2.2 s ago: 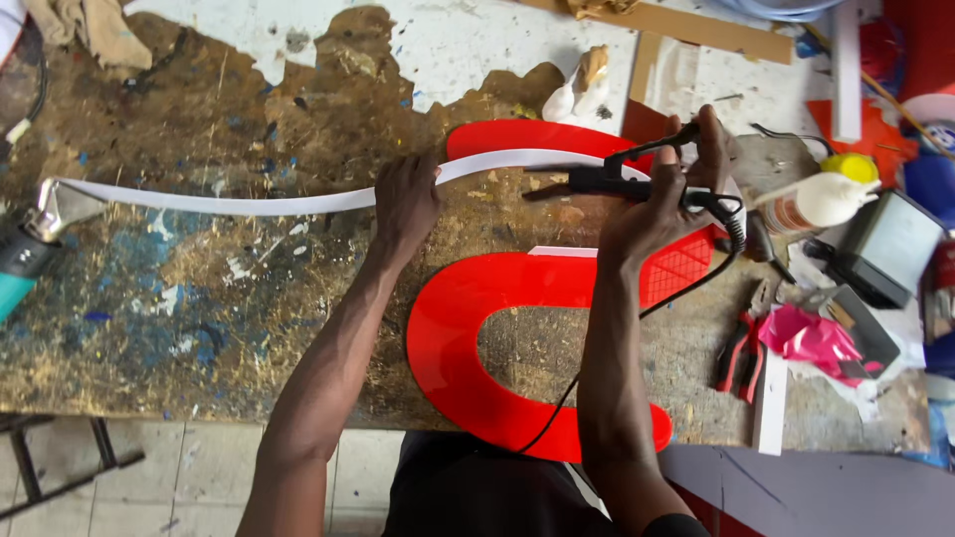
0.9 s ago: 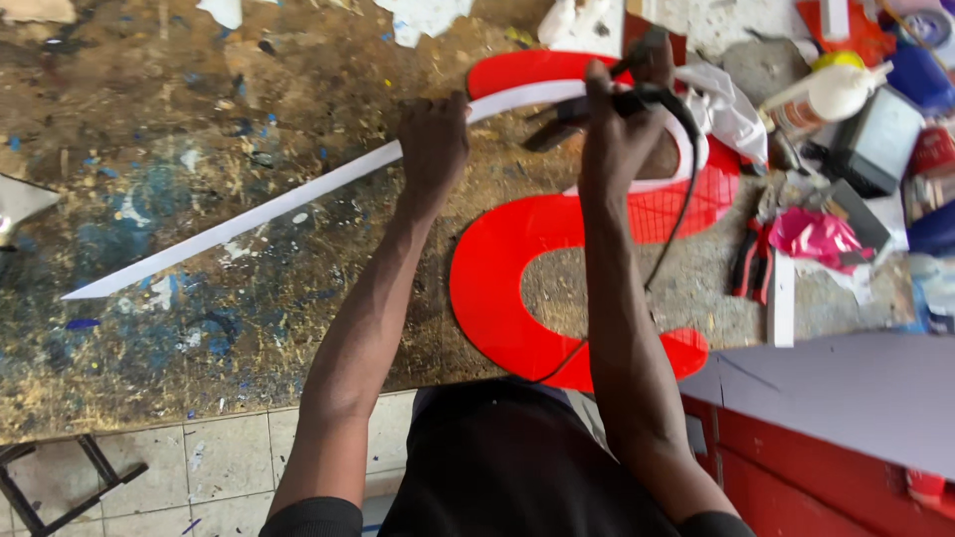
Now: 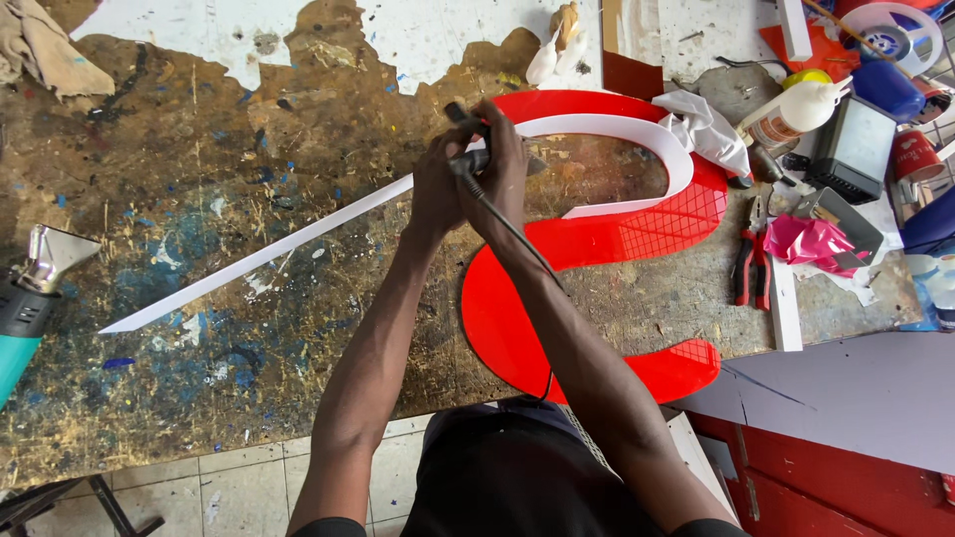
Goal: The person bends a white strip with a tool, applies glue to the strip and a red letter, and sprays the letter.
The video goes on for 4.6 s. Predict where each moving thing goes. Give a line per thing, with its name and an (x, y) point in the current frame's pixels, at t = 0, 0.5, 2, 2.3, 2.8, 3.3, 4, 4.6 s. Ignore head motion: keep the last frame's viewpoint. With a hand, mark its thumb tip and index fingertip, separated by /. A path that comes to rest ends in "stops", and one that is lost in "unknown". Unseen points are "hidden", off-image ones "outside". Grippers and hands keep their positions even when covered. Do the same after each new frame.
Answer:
long white plastic strip: (400, 186) (393, 187) (384, 208) (393, 207) (395, 208) (398, 212) (409, 196) (411, 197)
black corded heat bending tool: (472, 152) (475, 151) (536, 85) (533, 85) (533, 83) (522, 92) (528, 97) (529, 100)
left hand: (477, 158)/(480, 125) (498, 165)/(482, 131) (457, 171)/(459, 161) (448, 171)/(460, 150) (449, 175)/(460, 146) (455, 171)/(460, 152) (462, 163)/(468, 155) (471, 182)/(477, 162)
right hand: (456, 148)/(479, 104) (492, 283)/(472, 219) (521, 37)/(525, 54) (514, 42)/(526, 58) (522, 35)/(534, 50) (513, 46)/(517, 61) (515, 45)/(524, 67) (518, 46)/(524, 70)

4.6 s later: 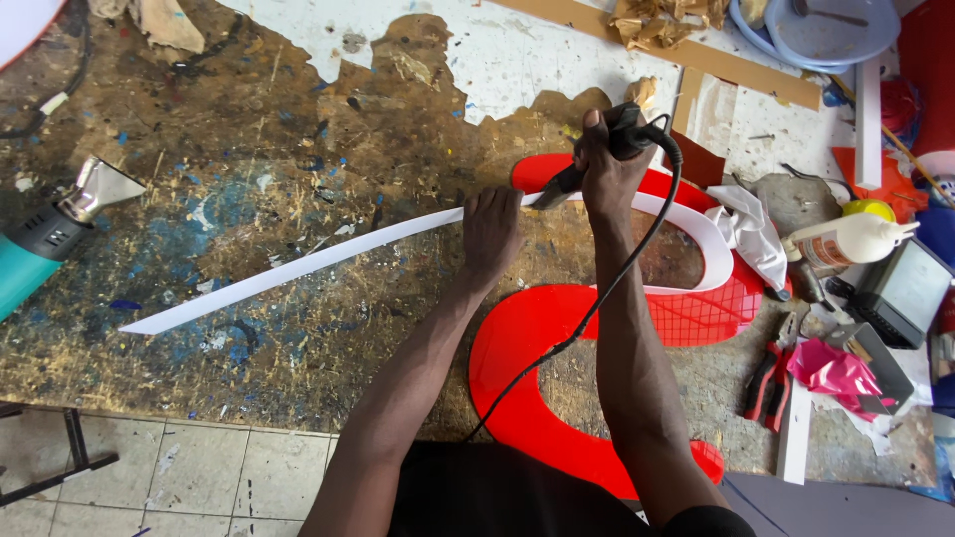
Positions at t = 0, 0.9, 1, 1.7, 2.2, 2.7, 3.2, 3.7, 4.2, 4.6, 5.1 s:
right hand: (590, 108)/(590, 132) (585, 102)/(584, 108) (584, 102)/(590, 86) (577, 109)/(584, 129) (583, 105)/(584, 87) (581, 107)/(578, 101) (579, 109)/(579, 102) (577, 110)/(579, 102) (583, 106)/(612, 60) (576, 101)/(586, 103) (576, 109)/(584, 121)

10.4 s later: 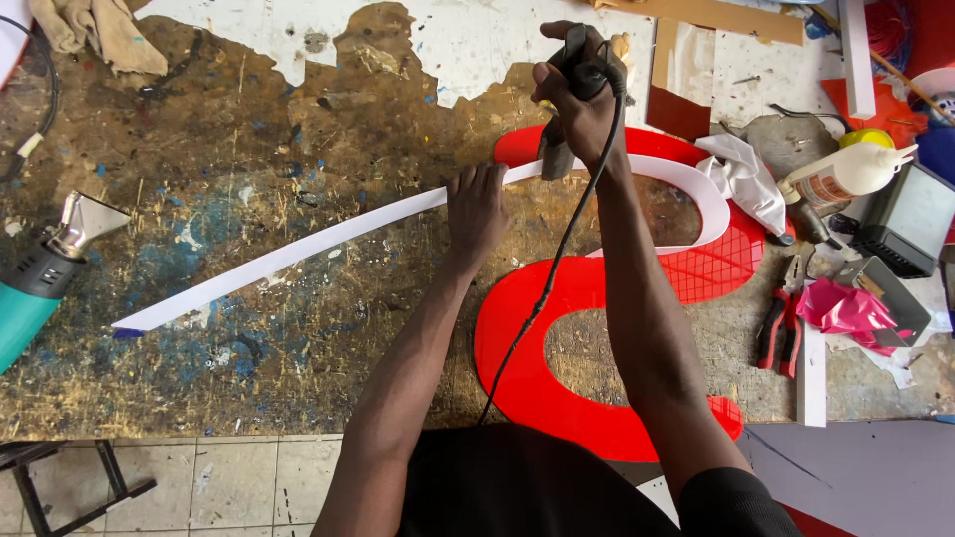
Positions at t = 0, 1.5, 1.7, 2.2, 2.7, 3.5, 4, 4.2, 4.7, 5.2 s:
black corded heat bending tool: (571, 104) (563, 121) (554, 118) (562, 128) stops
left hand: (497, 189)/(502, 171) (498, 185)/(505, 168) (499, 187)/(504, 167) (501, 185)/(505, 165) (497, 189)/(500, 177) (498, 179)/(500, 170) (498, 179)/(498, 174) (493, 183)/(499, 173) (476, 179)/(494, 161) (478, 187)/(491, 167)
right hand: (539, 66)/(545, 37) (543, 74)/(558, 89) (532, 69)/(540, 93) (538, 73)/(545, 105) (540, 80)/(559, 109) (533, 85)/(529, 71) (536, 91)/(533, 86) (535, 92)/(534, 87) (536, 91)/(533, 85) (538, 101)/(536, 90)

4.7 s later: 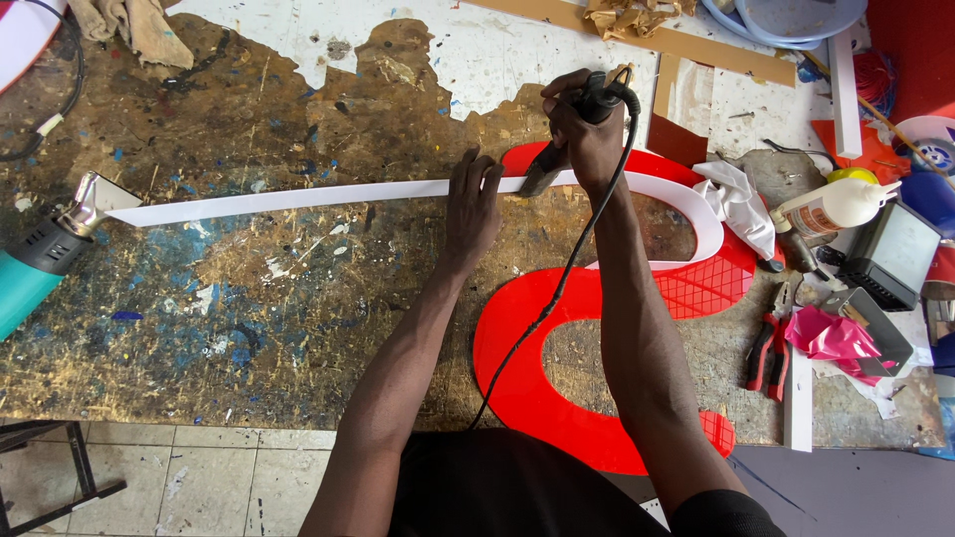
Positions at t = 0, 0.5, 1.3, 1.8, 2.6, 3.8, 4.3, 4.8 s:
long white plastic strip: (434, 188) (431, 186) (429, 124) (425, 146) (434, 154) stops
black corded heat bending tool: (569, 137) (564, 138) (561, 144) (560, 144) (591, 144) (585, 141) (567, 137) (569, 145)
left hand: (482, 186)/(501, 170) (483, 195)/(497, 176) (477, 169)/(488, 148) (501, 180)/(497, 156) (508, 172)/(498, 168) stops
right hand: (546, 103)/(544, 98) (547, 113)/(547, 103) (553, 100)/(552, 88) (547, 101)/(550, 90) (586, 112)/(593, 96) (574, 123)/(578, 100) (560, 94)/(561, 91) (558, 109)/(565, 104)

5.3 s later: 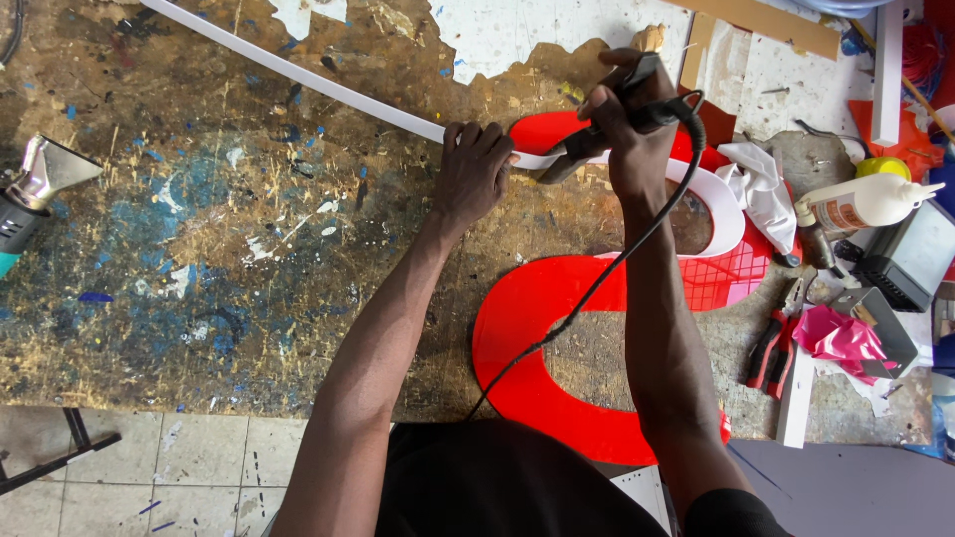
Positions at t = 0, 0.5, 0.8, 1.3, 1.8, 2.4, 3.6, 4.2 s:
black corded heat bending tool: (600, 134) (601, 128) (582, 115) (589, 118) (606, 133) (597, 127) (612, 128) (604, 129)
right hand: (593, 91)/(604, 62) (591, 78)/(613, 41) (565, 52)/(585, 45) (578, 56)/(591, 46) (591, 98)/(603, 88) (608, 82)/(608, 77) (615, 81)/(623, 83) (605, 77)/(618, 79)

